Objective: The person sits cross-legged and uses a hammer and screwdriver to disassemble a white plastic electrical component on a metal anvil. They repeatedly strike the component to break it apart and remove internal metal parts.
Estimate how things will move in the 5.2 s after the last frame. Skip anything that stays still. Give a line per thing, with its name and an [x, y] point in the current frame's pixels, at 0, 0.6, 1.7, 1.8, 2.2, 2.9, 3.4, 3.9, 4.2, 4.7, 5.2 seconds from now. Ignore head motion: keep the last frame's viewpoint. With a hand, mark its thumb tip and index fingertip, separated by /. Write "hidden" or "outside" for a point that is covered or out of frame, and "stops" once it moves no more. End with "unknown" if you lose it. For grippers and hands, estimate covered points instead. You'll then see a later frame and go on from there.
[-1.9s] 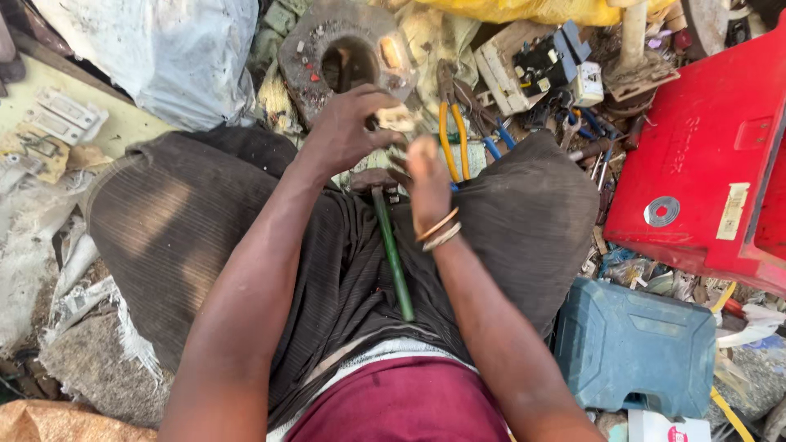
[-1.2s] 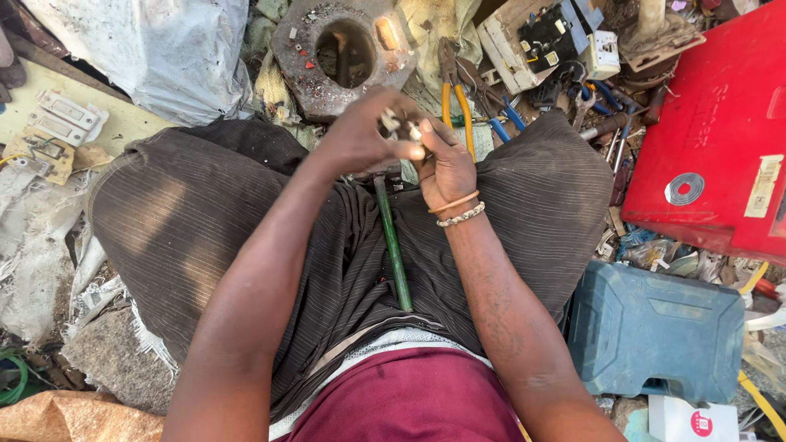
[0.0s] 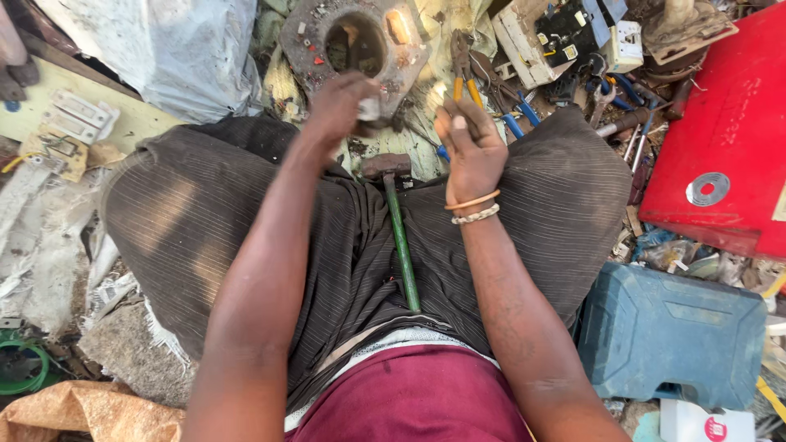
white plastic electrical component: [368, 108] hidden [287, 133] stops
yellow-handled pliers: [464, 81] [464, 81] [464, 81] [464, 81] [464, 81] [468, 74] [452, 113] [395, 124] [398, 125] [398, 121] [387, 126]
small metal contact piece: hidden hidden [397, 135] [397, 135] [406, 121] [361, 84] [356, 77] [368, 67] [372, 68] [367, 62] hidden
left hand: [368, 90]/[377, 96] [337, 107]/[329, 98] [394, 119]/[396, 135] [397, 119]/[400, 133] [405, 119]/[400, 119] [373, 91]/[364, 73] [362, 85]/[362, 61] [368, 77]/[362, 59] [372, 78]/[363, 61] [367, 71]/[364, 69] [346, 70]/[337, 66]
right hand: [455, 117]/[458, 99] [430, 129]/[421, 112] [404, 135]/[400, 118] [405, 134]/[402, 118] [409, 127]/[407, 115] [464, 102]/[477, 97] [428, 120]/[422, 116] [393, 152]/[401, 114] [392, 153]/[400, 115] [393, 144]/[404, 109] [389, 143]/[389, 104]

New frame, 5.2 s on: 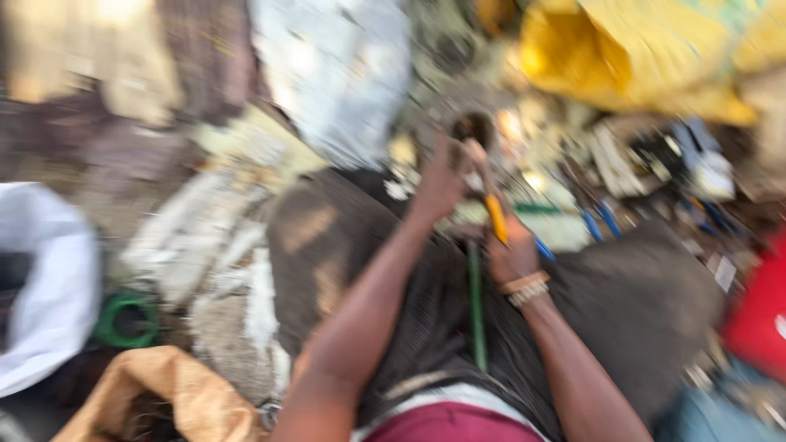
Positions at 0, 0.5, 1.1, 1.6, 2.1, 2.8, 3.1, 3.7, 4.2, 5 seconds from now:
yellow-handled pliers: [493, 203] [498, 201] [503, 202] [499, 204] [499, 203] [498, 202] [499, 201] [525, 194] [500, 195] [500, 195]
left hand: [472, 152]/[463, 147] [472, 146]/[474, 154] [484, 157]/[472, 161] [483, 157]/[468, 157] [480, 149]/[474, 169] [478, 154]/[473, 163] [468, 153]/[472, 159] [465, 147]/[460, 157] [471, 152]/[466, 163] [483, 160]/[474, 153]
right hand: [489, 217]/[498, 186] [490, 221]/[490, 208] [491, 219]/[489, 210] [488, 218]/[503, 190] [488, 216]/[503, 190] [488, 217]/[503, 190] [490, 217]/[502, 192] [517, 212]/[525, 196] [520, 162]/[524, 157] [539, 169]/[527, 169]

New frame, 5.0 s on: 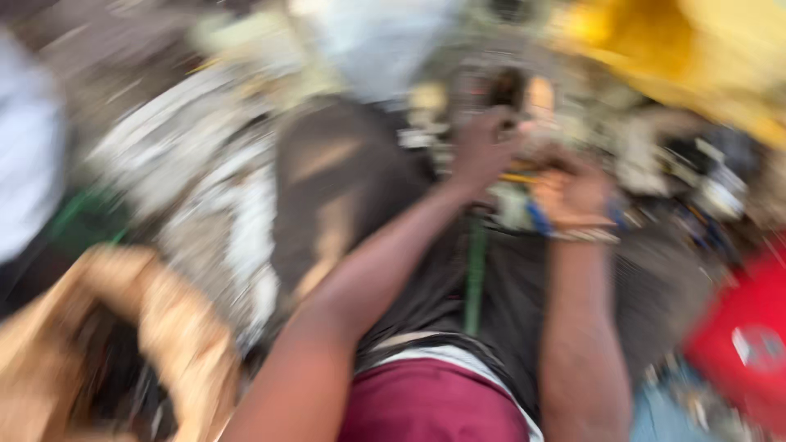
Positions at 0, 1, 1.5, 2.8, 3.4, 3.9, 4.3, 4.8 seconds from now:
left hand: [526, 134]/[516, 125] [457, 73]/[459, 69] [435, 70]/[439, 57] [477, 92]/[487, 94] [505, 124]/[531, 147] [412, 75]/[412, 108] outside [168, 126]/[166, 116]
right hand: [574, 155]/[562, 153] [566, 145]/[568, 139] [492, 92]/[506, 79] [535, 164]/[508, 160] [616, 191]/[587, 159] [607, 188]/[596, 196] [631, 195]/[606, 187] [585, 192]/[586, 185]

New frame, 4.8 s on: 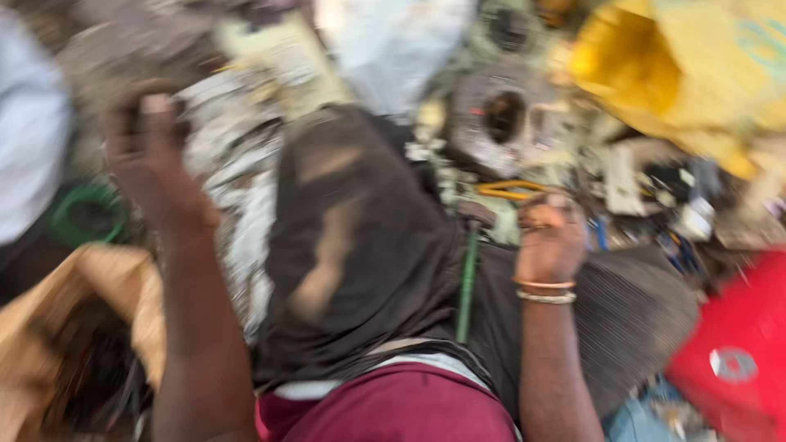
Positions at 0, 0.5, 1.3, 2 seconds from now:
round metal disc: [506, 25] [506, 25] [596, 10] [521, 136]
left hand: [154, 108]/[153, 99] [502, 84]/[497, 77] [487, 58]/[483, 57] [450, 98]/[445, 97]
right hand: [553, 206]/[554, 200] [541, 173]/[544, 170] [571, 27]/[609, 1] [496, 152]/[545, 123]

